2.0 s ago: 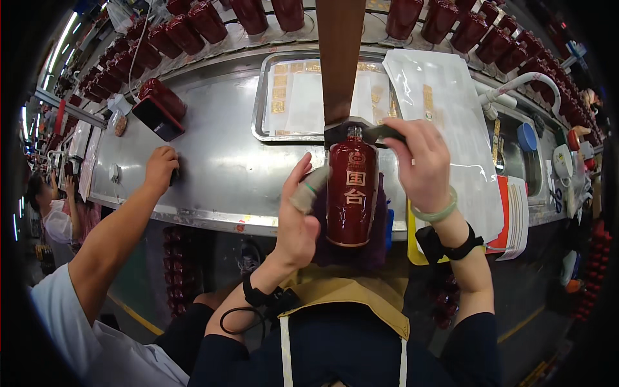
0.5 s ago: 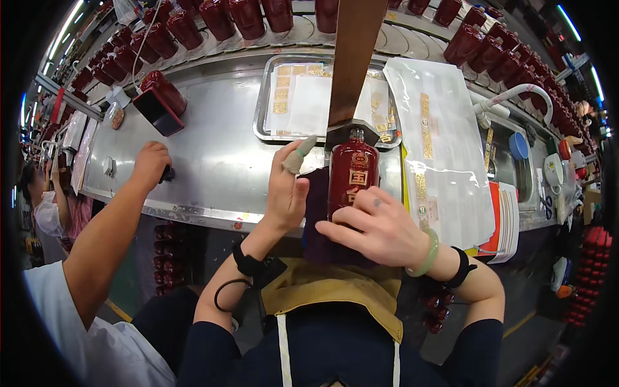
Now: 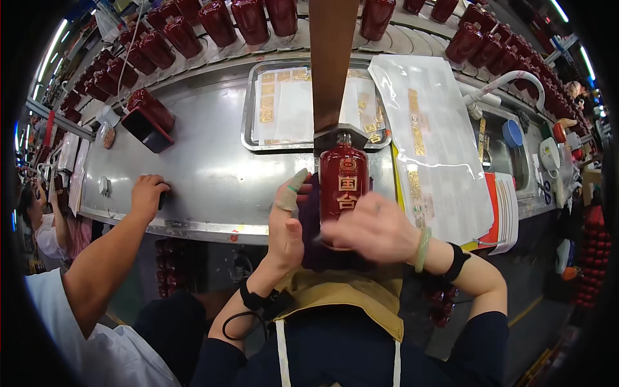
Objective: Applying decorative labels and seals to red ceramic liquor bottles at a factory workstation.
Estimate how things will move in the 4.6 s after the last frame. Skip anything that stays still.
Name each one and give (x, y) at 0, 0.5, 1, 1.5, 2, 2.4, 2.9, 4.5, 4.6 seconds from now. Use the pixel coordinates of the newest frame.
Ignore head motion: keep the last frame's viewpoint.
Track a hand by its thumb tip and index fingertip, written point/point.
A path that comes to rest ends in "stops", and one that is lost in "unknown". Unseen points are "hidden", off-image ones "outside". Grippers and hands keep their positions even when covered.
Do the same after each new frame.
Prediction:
dark green squeegee scraper: hidden (423, 169) (419, 186) (415, 205) (409, 226) (427, 212) (400, 219) stops
gold decal band with round seal: (482, 140) (482, 140) (478, 139) (492, 138) (408, 219) (384, 234) (351, 244) (341, 225) (341, 225)
left hand: (293, 219)/(304, 171) (353, 212)/(339, 151) (295, 236)/(280, 186) (333, 202)/(341, 170) (378, 214)/(377, 188) (363, 224)/(374, 196) (298, 224)/(309, 201) (301, 214)/(308, 199) (300, 212)/(309, 198)
right hand: (345, 223)/(334, 215) (404, 167)/(413, 156) (475, 149)/(482, 151) (490, 135)/(487, 144) (387, 221)/(378, 220) (402, 219)/(395, 196) (373, 231)/(374, 229) (372, 217)/(378, 216) (371, 217)/(378, 216)

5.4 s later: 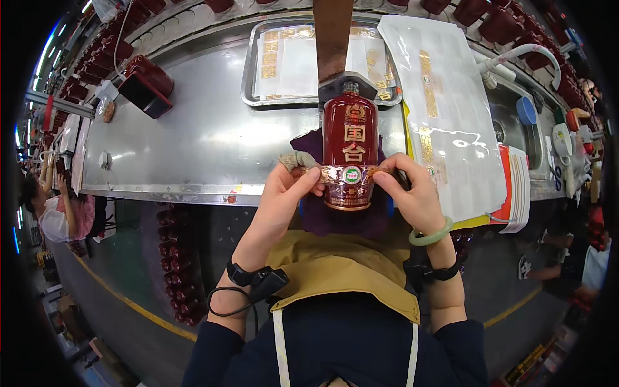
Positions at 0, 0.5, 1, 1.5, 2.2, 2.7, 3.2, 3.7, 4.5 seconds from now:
left hand: (315, 171)/(318, 168) (324, 175)/(319, 163) (328, 171)/(326, 160) (323, 173)/(319, 159) (324, 172)/(319, 158) (322, 172)/(318, 159) (322, 172)/(317, 159) (323, 171)/(319, 158) (318, 171)/(311, 151)
right hand: (374, 175)/(380, 174) (373, 177)/(378, 175) (378, 173)/(382, 174) (375, 175)/(378, 176) (374, 175)/(378, 175) (373, 174)/(377, 175) (373, 174)/(377, 174) (373, 174)/(378, 175) (399, 174)/(401, 153)

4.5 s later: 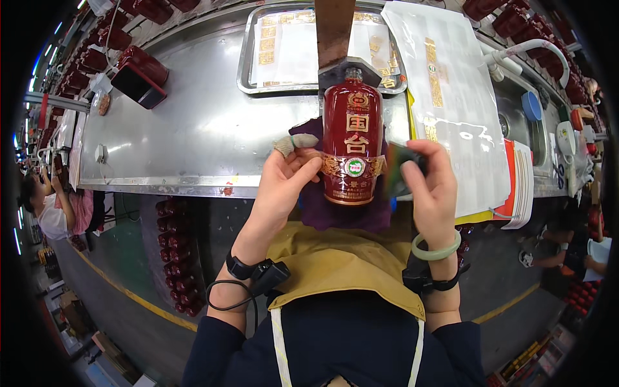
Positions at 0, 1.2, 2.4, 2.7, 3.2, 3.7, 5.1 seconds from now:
dark green squeegee scraper: (401, 164) (400, 159) (400, 163) (400, 164) (415, 156) (398, 154) (406, 195)
left hand: (320, 161)/(313, 140) (330, 159)/(319, 119) (330, 159)/(319, 120) (330, 159)/(318, 120) (331, 158)/(320, 120) (356, 183)/(316, 125) (323, 231)/(313, 168)
right hand: (405, 167)/(408, 145) (372, 159)/(378, 143) (374, 164)/(380, 155) (375, 164)/(380, 151) (413, 149)/(409, 136) (406, 149)/(400, 135) (382, 218)/(397, 180)

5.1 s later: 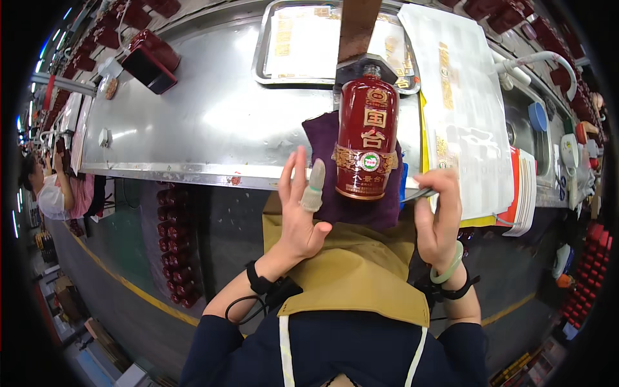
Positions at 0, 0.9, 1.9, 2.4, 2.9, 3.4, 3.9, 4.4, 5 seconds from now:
dark green squeegee scraper: (419, 193) (397, 190) (406, 168) (399, 162) (416, 163) (414, 171) (402, 173) (409, 172) (400, 174)
left hand: (334, 225)/(326, 161) (359, 202)/(335, 145) (362, 196)/(350, 154) (369, 196)/(359, 143) (355, 189)/(329, 121) (380, 205)/(342, 123) (384, 162)/(342, 112) (380, 161)/(345, 108) (389, 166)/(342, 112)
right hand: (393, 215)/(411, 178) (363, 195)/(392, 135) (371, 166)/(393, 134) (406, 158)/(412, 139) (420, 156)/(424, 143) (422, 165)/(426, 151) (408, 167)/(412, 151) (416, 167)/(420, 151) (407, 166)/(411, 152)

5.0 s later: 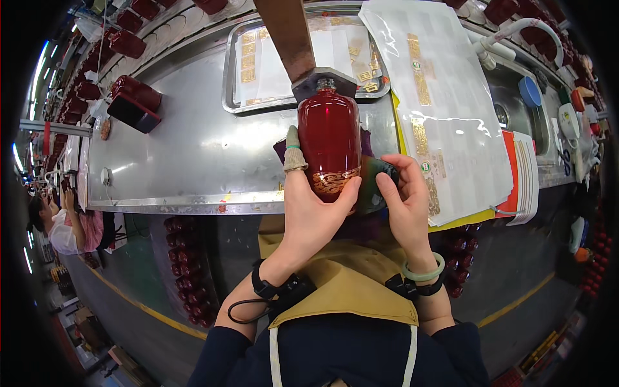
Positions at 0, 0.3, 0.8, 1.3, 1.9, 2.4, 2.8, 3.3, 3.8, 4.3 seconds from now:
dark green squeegee scraper: (373, 184) (373, 184) (370, 185) (369, 187) (378, 186) (377, 185) (357, 190) (356, 168) (311, 183) (317, 182)
left hand: (358, 180)/(304, 131) (354, 181)/(301, 130) (351, 179)/(316, 141) (347, 184)/(301, 130) (352, 190)/(300, 129) (343, 182)/(303, 132) (328, 180)/(301, 131) (338, 204)/(325, 159) (349, 212)/(298, 153) (346, 207)/(294, 157)
right hand: (380, 175)/(383, 159) (381, 176)/(385, 159) (374, 181)/(379, 162) (373, 182)/(377, 164) (380, 180)/(384, 163) (378, 179)/(384, 164) (356, 182)/(364, 167) (376, 190)/(367, 172) (341, 181)/(324, 168) (341, 183)/(328, 168)

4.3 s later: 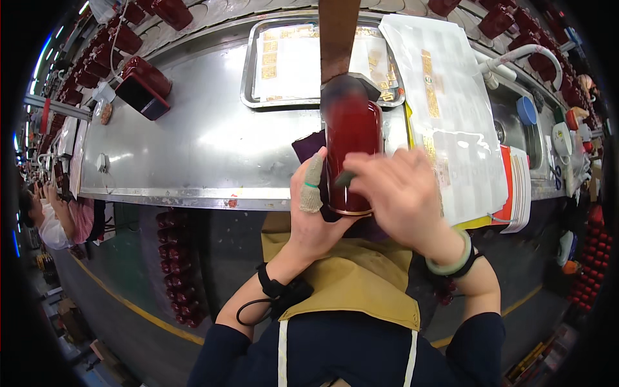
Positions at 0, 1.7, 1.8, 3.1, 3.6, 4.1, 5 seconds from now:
dark green squeegee scraper: (343, 179) (358, 181) (341, 204) (339, 201) (393, 145) (336, 212) (407, 148)
gold decal band with round seal: hidden (343, 179) (356, 177) (349, 176) (347, 176) (348, 178) (352, 179)
left hand: (360, 207)/(319, 154) (367, 201)/(342, 149) (364, 201)/(335, 148) (352, 213)/(318, 149) (354, 209)/(321, 147) (355, 207)/(323, 145) (353, 201)/(376, 175)
right hand: (365, 182)/(357, 165) (373, 196)/(368, 187) (367, 205)/(361, 196) (369, 199)/(361, 194) (385, 164)/(385, 155) (368, 200)/(361, 192) (405, 153)/(410, 144)

